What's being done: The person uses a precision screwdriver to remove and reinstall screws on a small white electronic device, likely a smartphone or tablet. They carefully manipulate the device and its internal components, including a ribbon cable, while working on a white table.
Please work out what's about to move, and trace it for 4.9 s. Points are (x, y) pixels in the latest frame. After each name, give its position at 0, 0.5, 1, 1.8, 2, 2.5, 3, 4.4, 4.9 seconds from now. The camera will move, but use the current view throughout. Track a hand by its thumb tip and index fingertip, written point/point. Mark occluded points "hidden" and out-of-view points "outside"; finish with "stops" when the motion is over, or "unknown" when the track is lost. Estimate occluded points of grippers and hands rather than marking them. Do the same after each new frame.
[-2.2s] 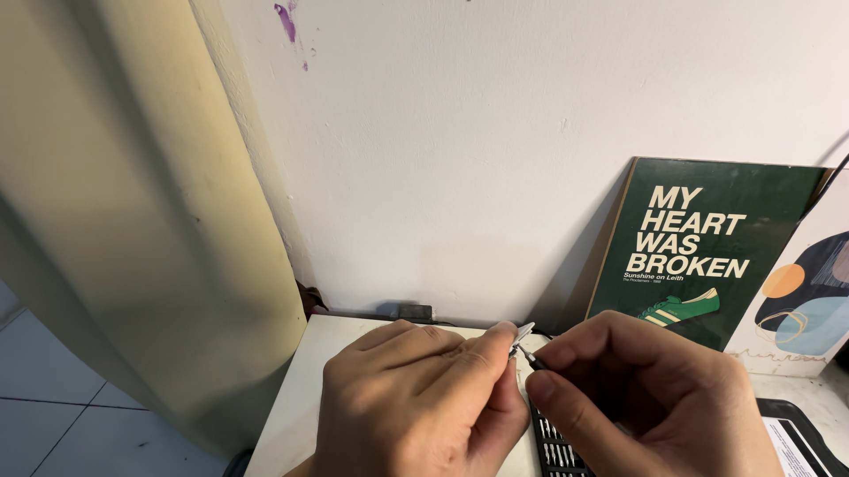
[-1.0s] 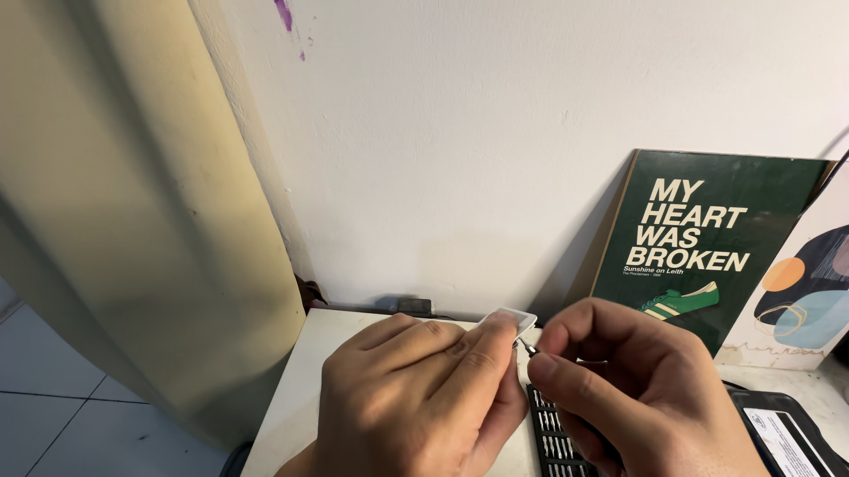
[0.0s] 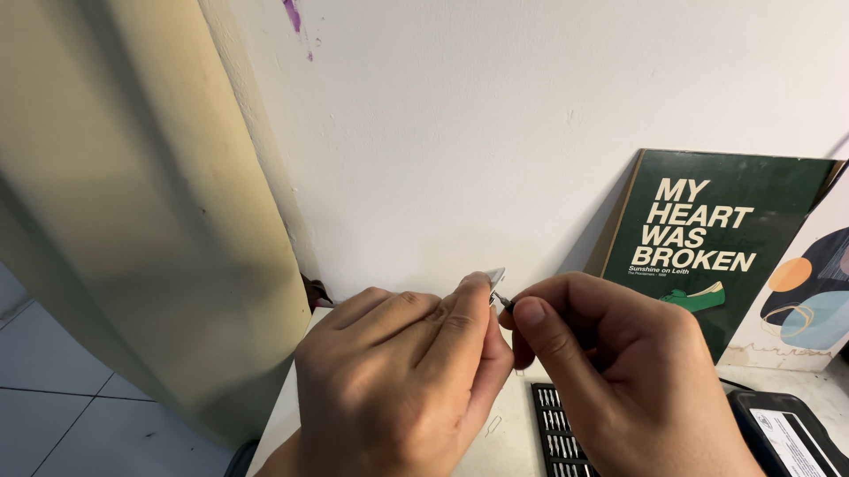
white smartphone screen assembly: (492, 282) (485, 280) (500, 290) (501, 296) (505, 297) (502, 303) (506, 308) (503, 299) (507, 308)
black precision screwdriver: (509, 306) (521, 311) (522, 318) (587, 363) (528, 325) (577, 358) (573, 372) (543, 339) (580, 374)
left hand: (484, 310)/(480, 272) (498, 314)/(489, 273) (505, 327)/(494, 285) (498, 324)/(496, 278) (493, 330)/(494, 291) (494, 328)/(490, 294) (488, 340)/(490, 298) (495, 335)/(488, 290) (500, 334)/(497, 294)
right hand: (529, 316)/(522, 317) (539, 320)/(540, 318) (549, 337)/(544, 328) (540, 345)/(544, 322) (547, 348)/(546, 338) (532, 350)/(547, 329) (532, 350)/(545, 331) (532, 344)/(547, 310) (537, 355)/(548, 336)

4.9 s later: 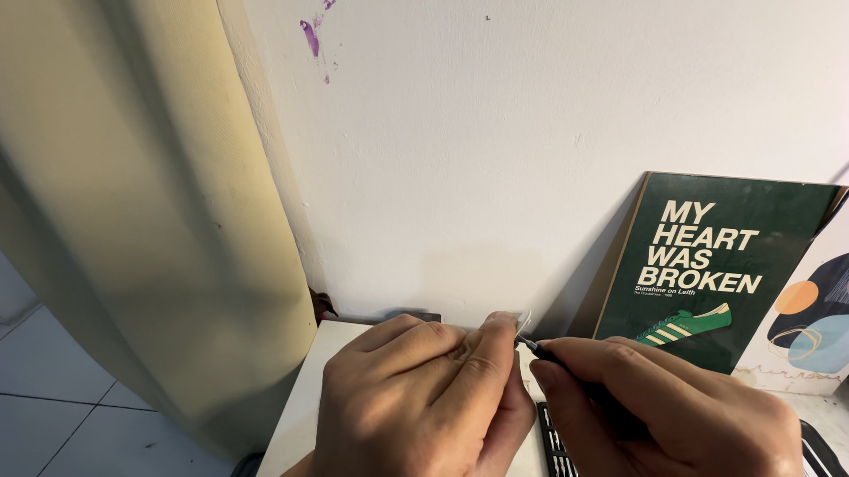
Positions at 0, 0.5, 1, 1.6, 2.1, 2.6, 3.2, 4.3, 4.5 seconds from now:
white smartphone screen assembly: (519, 323) (525, 326) (516, 369) (521, 397) (497, 411) (492, 398) (457, 453) outside outside
black precision screwdriver: (590, 390) (600, 388) (571, 315) (568, 351) (548, 352) (558, 329) hidden outside outside
left hand: (511, 348)/(509, 309) (516, 359)/(514, 318) (502, 341)/(501, 310) (503, 351)/(517, 335) (492, 352)/(498, 345) (504, 337)/(507, 328) (493, 386)/(495, 399) (495, 436)/(486, 451) (487, 447)/(473, 456)
right hand: (547, 369)/(557, 350) (564, 380)/(567, 361) (579, 324)/(557, 318) (578, 315)/(544, 327) (509, 362)/(502, 334) (519, 330)/(517, 340) outside outside outside

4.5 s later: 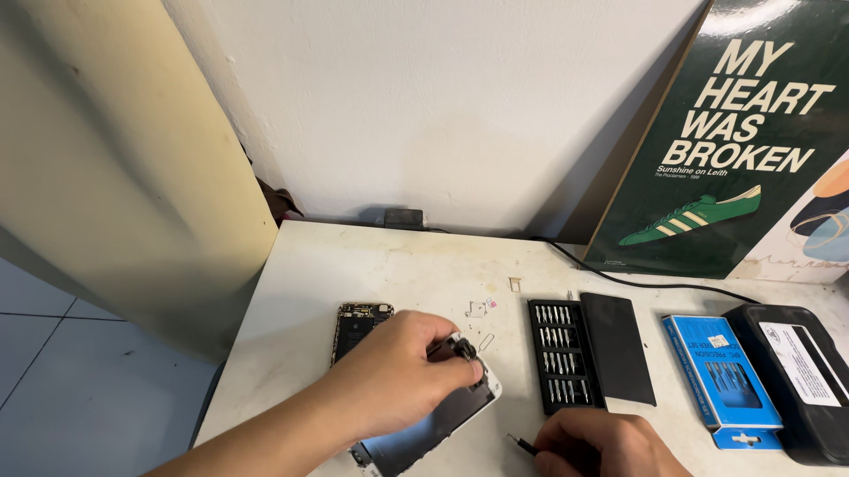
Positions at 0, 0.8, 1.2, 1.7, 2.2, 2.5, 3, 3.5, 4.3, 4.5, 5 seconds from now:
white smartphone screen assembly: (427, 421) (435, 431) (435, 435) (355, 388) (454, 412) (496, 404) (475, 319) (478, 321) (255, 259) (252, 255) (250, 249)
black precision screwdriver: (529, 448) (531, 364) (524, 373) (532, 407) (587, 345) (701, 300) (642, 274) (626, 265) (625, 263) (626, 260) (619, 251)
left hand: (476, 373)/(459, 383) (500, 362)/(490, 362) (507, 364)/(496, 369) (484, 416)/(474, 416) (509, 342)/(504, 335) (559, 296)/(561, 264) (582, 283)/(589, 248) (574, 270)/(584, 245) (569, 259)/(577, 237) (578, 249)/(580, 224) (562, 244)/(573, 231)
right hand: (545, 460)/(549, 454) (541, 373)/(539, 376) (536, 386)/(535, 385) (551, 422)/(553, 412) (556, 355)/(550, 334) (665, 300)/(685, 272) (658, 271)/(698, 251) (643, 271)/(680, 244) (643, 266)/(679, 245) (647, 261)/(683, 239) (652, 248)/(675, 232)

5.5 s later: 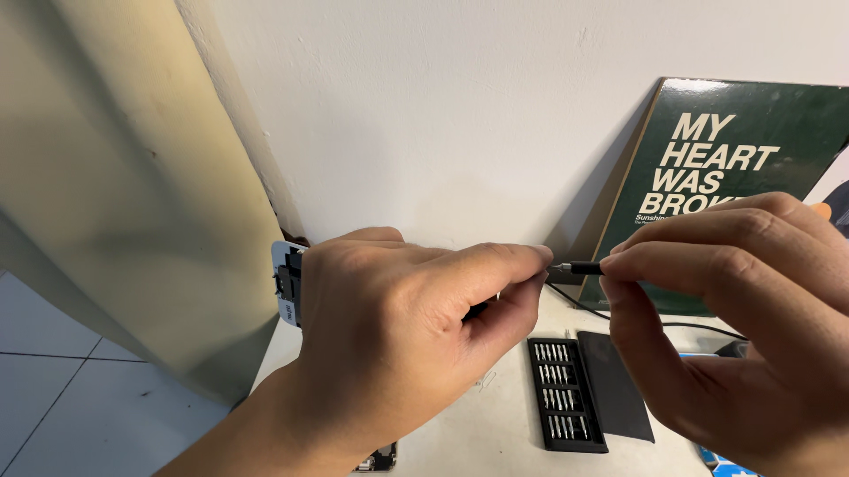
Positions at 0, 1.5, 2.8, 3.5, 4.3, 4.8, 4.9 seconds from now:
white smartphone screen assembly: (288, 282) (293, 282) (462, 408) (422, 400) (463, 392) (459, 403) (453, 404)
black precision screwdriver: (588, 268) (582, 277) (682, 328) (648, 342) (644, 302) (686, 303) (687, 304)
left hand: (540, 265)/(543, 264) (545, 269)/(546, 264) (553, 306)/(559, 297) (524, 295)/(546, 301) (520, 270)/(537, 290) (543, 281)/(549, 289) (543, 284)/(547, 296)
right hand: (614, 274)/(624, 257) (611, 283)/(620, 267) (580, 322)/(584, 277) (553, 313)/(555, 282) (568, 276)/(575, 269) (573, 296)/(572, 287) (567, 302)/(567, 291)

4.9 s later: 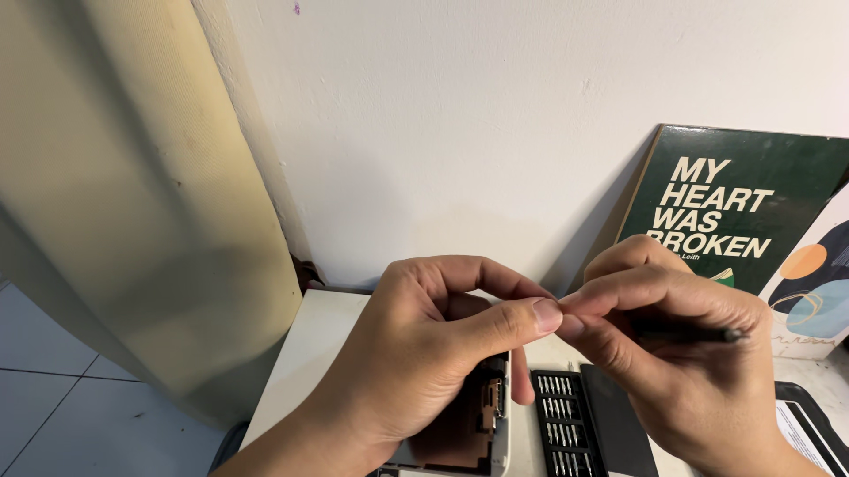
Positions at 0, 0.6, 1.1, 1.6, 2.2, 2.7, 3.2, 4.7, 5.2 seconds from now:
white smartphone screen assembly: (460, 424) (463, 411) (460, 418) (474, 421) (474, 424) (475, 421) (476, 422) (472, 384) (511, 376)
black precision screwdriver: (683, 331) (647, 373) (652, 312) (653, 312) (642, 310) (574, 305) (563, 322) (546, 357) (598, 305)
left hand: (548, 310)/(550, 320) (518, 280)/(534, 295) (527, 279)/(533, 294) (535, 300)/(535, 304) (536, 293)/(538, 301) (534, 301)/(535, 301) (532, 297)/(530, 296) (447, 260)/(495, 321) (506, 314)/(511, 311)
right hand: (568, 326)/(569, 316) (542, 322)/(553, 294) (600, 345)/(606, 266) (607, 308)/(624, 287) (596, 301)/(615, 286) (593, 320)/(610, 295) (578, 343)/(577, 306) (556, 353)/(545, 340) (605, 307)/(601, 294)

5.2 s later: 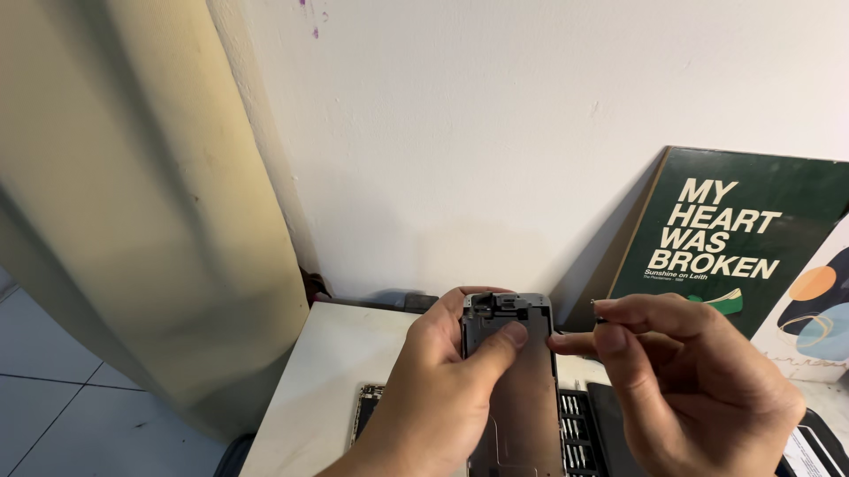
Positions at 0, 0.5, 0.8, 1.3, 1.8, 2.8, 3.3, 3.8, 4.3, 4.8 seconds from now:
white smartphone screen assembly: (515, 391) (520, 386) (518, 376) (518, 378) (520, 375) (523, 354) (537, 355) (533, 361) (541, 359) (544, 360)
black precision screwdriver: (601, 322) (610, 332) (606, 350) (602, 367) (666, 431) hidden hidden hidden hidden hidden
left hand: (511, 330)/(515, 326) (533, 311)/(542, 319) (535, 300)/(545, 323) (541, 308)/(546, 325) (531, 308)/(540, 323) (518, 360)/(546, 291) (540, 363)/(553, 301) (542, 372)/(556, 303) (538, 368)/(558, 304) (545, 373)/(556, 315)
right hand: (608, 324)/(604, 312) (624, 336)/(620, 314) (614, 342)/(619, 318) (603, 349)/(606, 326) (591, 385)/(604, 333) (566, 371)/(567, 357) (569, 376)/(562, 360) (572, 381)/(560, 365) (572, 382)/(567, 366) (576, 388)/(572, 364)

